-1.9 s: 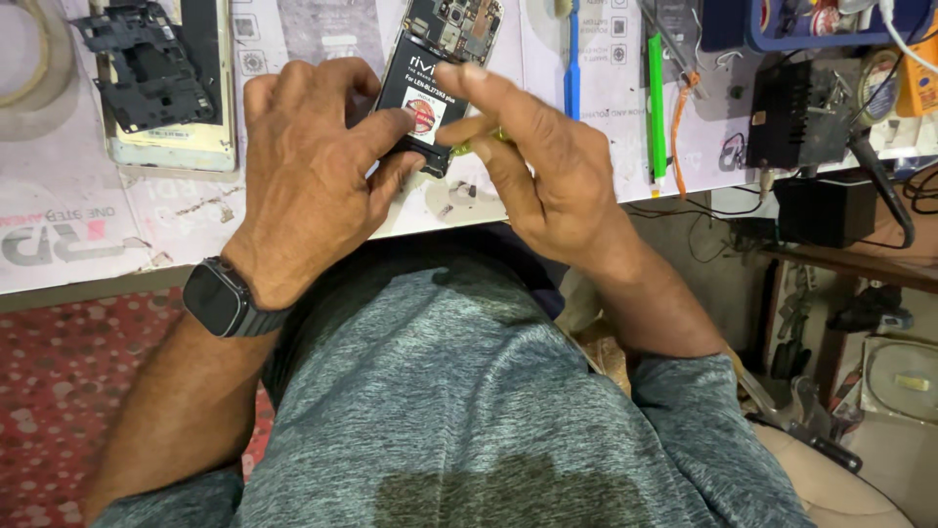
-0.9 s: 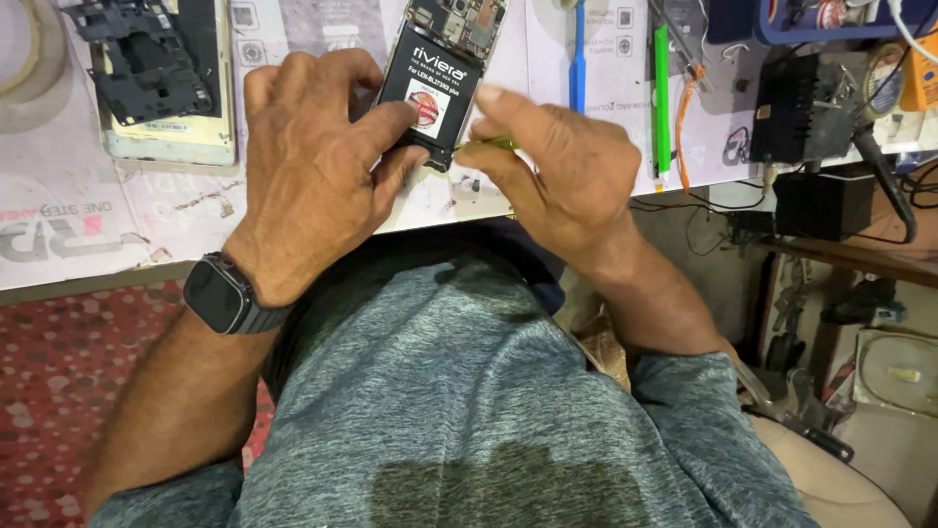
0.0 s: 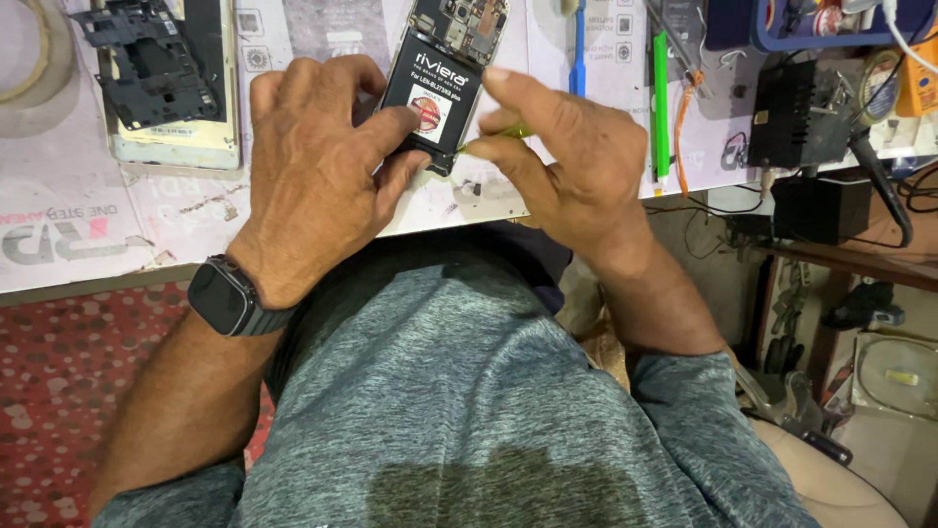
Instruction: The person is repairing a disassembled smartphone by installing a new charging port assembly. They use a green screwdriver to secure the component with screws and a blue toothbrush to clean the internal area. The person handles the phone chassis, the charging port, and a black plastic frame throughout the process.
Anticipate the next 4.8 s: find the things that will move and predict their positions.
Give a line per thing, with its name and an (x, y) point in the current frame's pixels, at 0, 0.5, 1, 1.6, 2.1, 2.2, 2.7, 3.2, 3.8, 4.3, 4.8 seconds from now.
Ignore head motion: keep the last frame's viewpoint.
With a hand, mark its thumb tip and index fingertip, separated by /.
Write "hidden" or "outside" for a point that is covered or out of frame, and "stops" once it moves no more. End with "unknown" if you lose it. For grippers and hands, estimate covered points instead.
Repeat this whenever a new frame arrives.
green precision screwdriver: (504, 135) (504, 135) (507, 152) outside outside outside outside outside (488, 12) (485, 33) (492, 45)
left hand: (419, 163)/(411, 129) (415, 162)/(408, 130) (406, 154)/(405, 127) (435, 223)/(374, 245) (424, 240)/(364, 249) (423, 235)/(365, 246) (425, 233)/(367, 243) (422, 225)/(366, 232) (382, 114)/(329, 70) (391, 110)/(371, 94) (395, 108)/(373, 102)
right hand: (483, 142)/(499, 75) (484, 141)/(513, 70) (506, 148)/(536, 99) (313, 15)/(325, 10) outside outside outside outside (499, 5)/outside (494, 26)/outside (472, 61)/outside

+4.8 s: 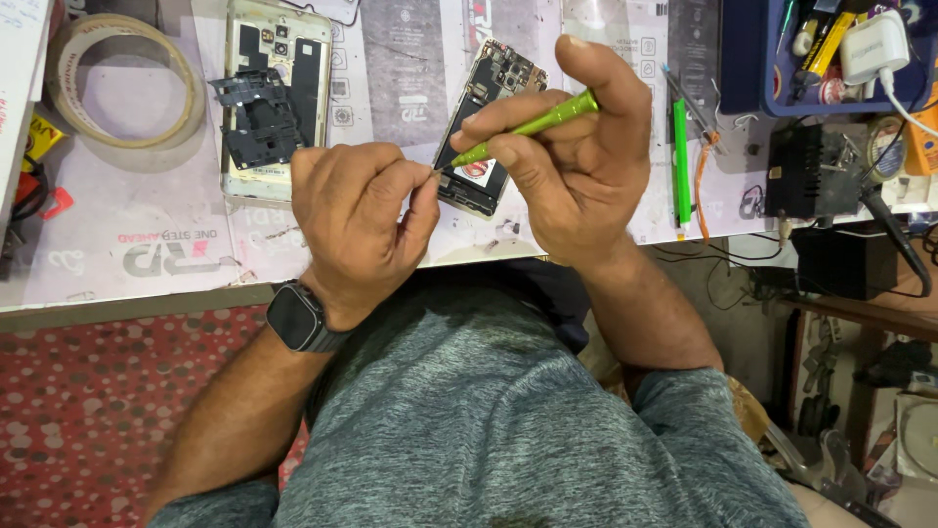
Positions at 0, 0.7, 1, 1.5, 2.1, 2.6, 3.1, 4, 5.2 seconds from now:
green precision screwdriver: (523, 132) (525, 137) (525, 135) (552, 147) (539, 210) (526, 210) (519, 213) (513, 203) (520, 201)
left hand: (436, 175)/(421, 172) (446, 179)/(427, 176) (450, 180)/(427, 175) (443, 180)/(424, 172) (429, 185)/(421, 172) (434, 181)/(424, 171) (433, 181)/(423, 172) (447, 213)/(439, 217) (444, 206)/(444, 199)
right hand: (505, 141)/(572, 45) (508, 142)/(573, 57) (509, 144)/(572, 57) (538, 151)/(607, 74) (530, 214)/(585, 178) (512, 213)/(563, 180) (503, 217)/(546, 185) (499, 209)/(543, 170) (507, 204)/(559, 162)

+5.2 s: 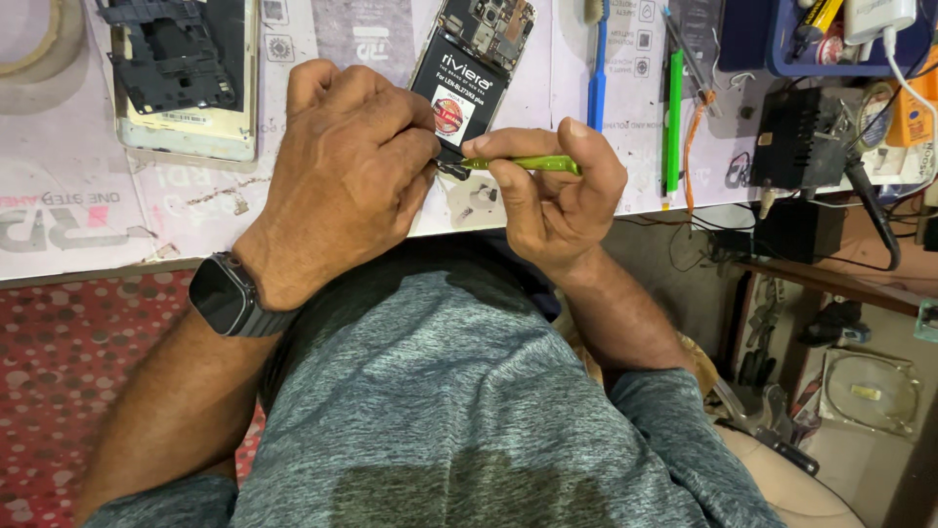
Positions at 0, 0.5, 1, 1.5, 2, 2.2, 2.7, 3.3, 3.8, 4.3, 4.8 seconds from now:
green precision screwdriver: (520, 164) (516, 162) (485, 170) (472, 172) (517, 170) (510, 172) (511, 172) (468, 182) (477, 177) (471, 174) (484, 170)
left hand: (427, 163)/(428, 155) (430, 163)/(427, 153) (425, 163)/(425, 150) (410, 156)/(408, 133) (409, 158)/(405, 137) stops
right hand: (503, 166)/(575, 120) (497, 164)/(562, 117) (471, 174)/(504, 132) (471, 177)/(489, 118) (513, 167)/(578, 144) (509, 173)/(570, 147) (505, 170)/(566, 140) (465, 208)/(487, 177) (464, 195)/(497, 160) (469, 189)/(489, 150) (471, 182)/(486, 136)

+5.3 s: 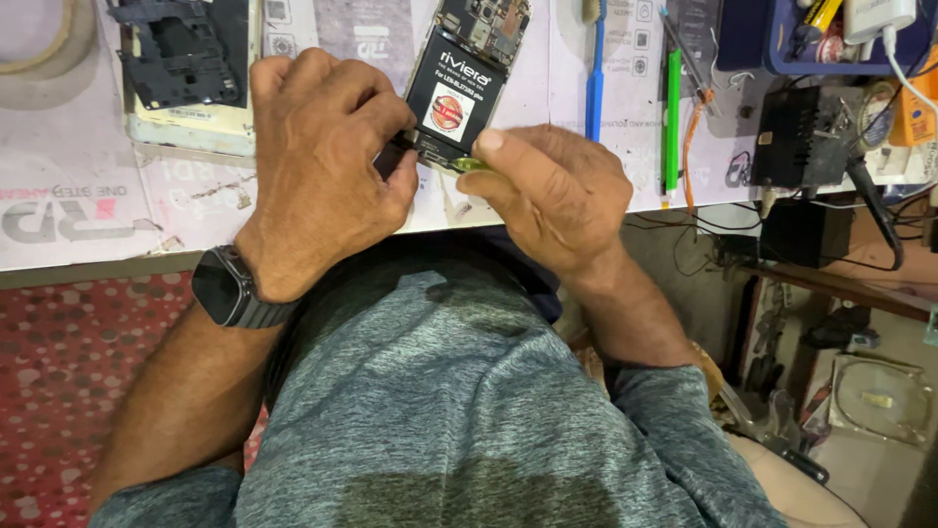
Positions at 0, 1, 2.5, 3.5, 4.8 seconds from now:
green precision screwdriver: (475, 166) hidden (600, 85) (643, 35) outside
left hand: (404, 154)/(399, 135) (394, 159)/(376, 137) (347, 132)/(350, 98) (374, 136)/(364, 116) (385, 190)/(338, 201)
right hand: (460, 177)/(484, 133) (438, 197)/(403, 169) (608, 113)/(631, 121) (656, 74)/(671, 49) outside

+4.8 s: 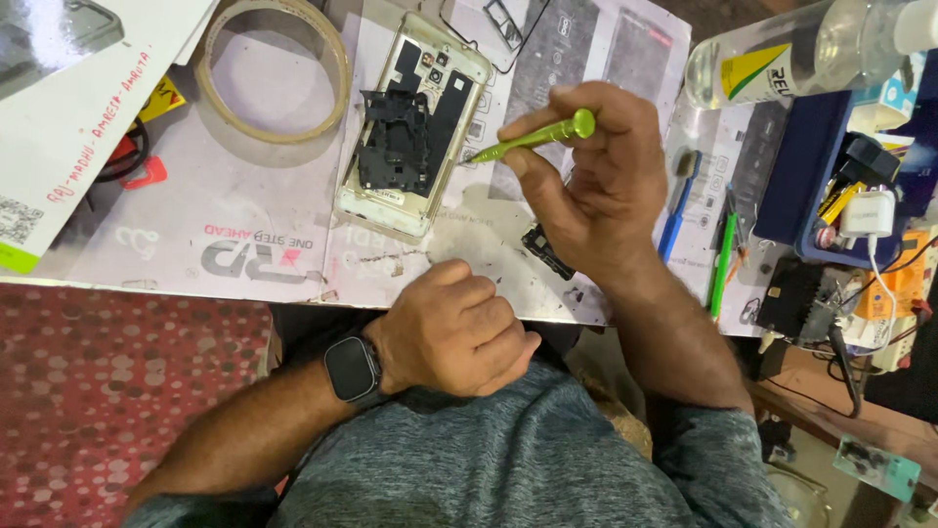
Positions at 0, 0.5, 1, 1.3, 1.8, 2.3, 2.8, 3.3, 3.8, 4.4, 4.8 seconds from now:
green precision screwdriver: (531, 139) (515, 125) (626, 228) (640, 232) (670, 243) (666, 251) (659, 250) (649, 251) (613, 269) (603, 268) (601, 266)
left hand: (531, 335)/(494, 339) (524, 314)/(500, 317) (519, 257)/(502, 229) (544, 263)/(535, 237) (545, 260)/(549, 255) (552, 255)/(553, 258) (552, 254)/(553, 260) (545, 254)/(543, 248) (504, 259)/(507, 246) (504, 260)/(497, 241) (506, 261)/(496, 243)
right hand: (517, 158)/(568, 96) (502, 143)/(567, 76) (610, 234)/(713, 187) (624, 237)/(719, 192) (653, 245)/(758, 206) (646, 251)/(753, 216) (637, 249)/(741, 214) (628, 251)/(733, 224) (590, 268)/(670, 258) (582, 265)/(653, 250) (583, 264)/(652, 249)

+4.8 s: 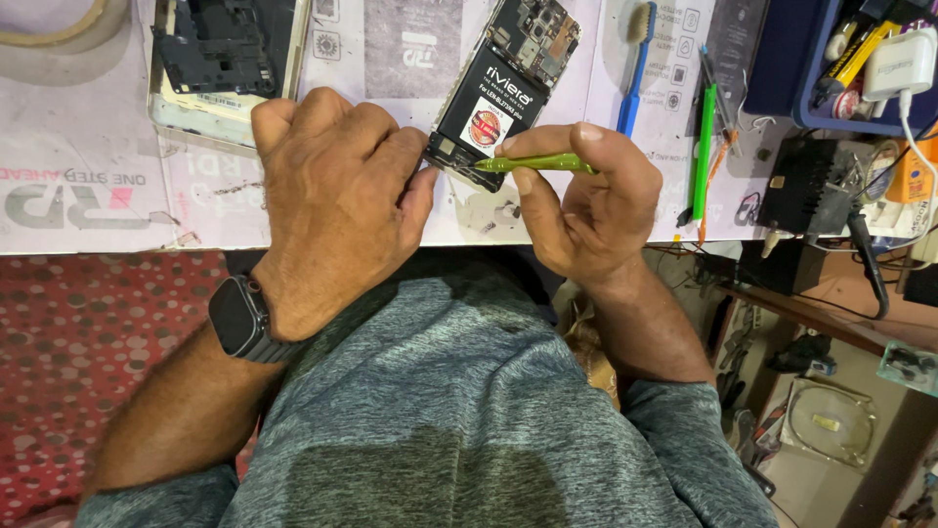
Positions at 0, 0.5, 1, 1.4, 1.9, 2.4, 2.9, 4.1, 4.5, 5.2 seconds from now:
green precision screwdriver: (533, 163) (535, 165) (563, 147) (557, 146) (559, 161) (546, 166) (545, 176) (539, 175) stops
left hand: (431, 175)/(413, 153) (431, 176)/(416, 151) (445, 194)/(447, 168) (448, 191)/(445, 186) (444, 188)/(431, 194) (447, 188)/(427, 198) (441, 186)/(423, 192) (441, 185)/(436, 143) stops
right hand: (521, 168)/(584, 126) (522, 167)/(589, 124) (555, 154)/(640, 89) (550, 156)/(630, 84) (550, 169)/(640, 110) (539, 177)/(623, 121) (529, 181)/(619, 135) (524, 177)/(592, 145) (521, 174)/(587, 142) (519, 174)/(578, 141)

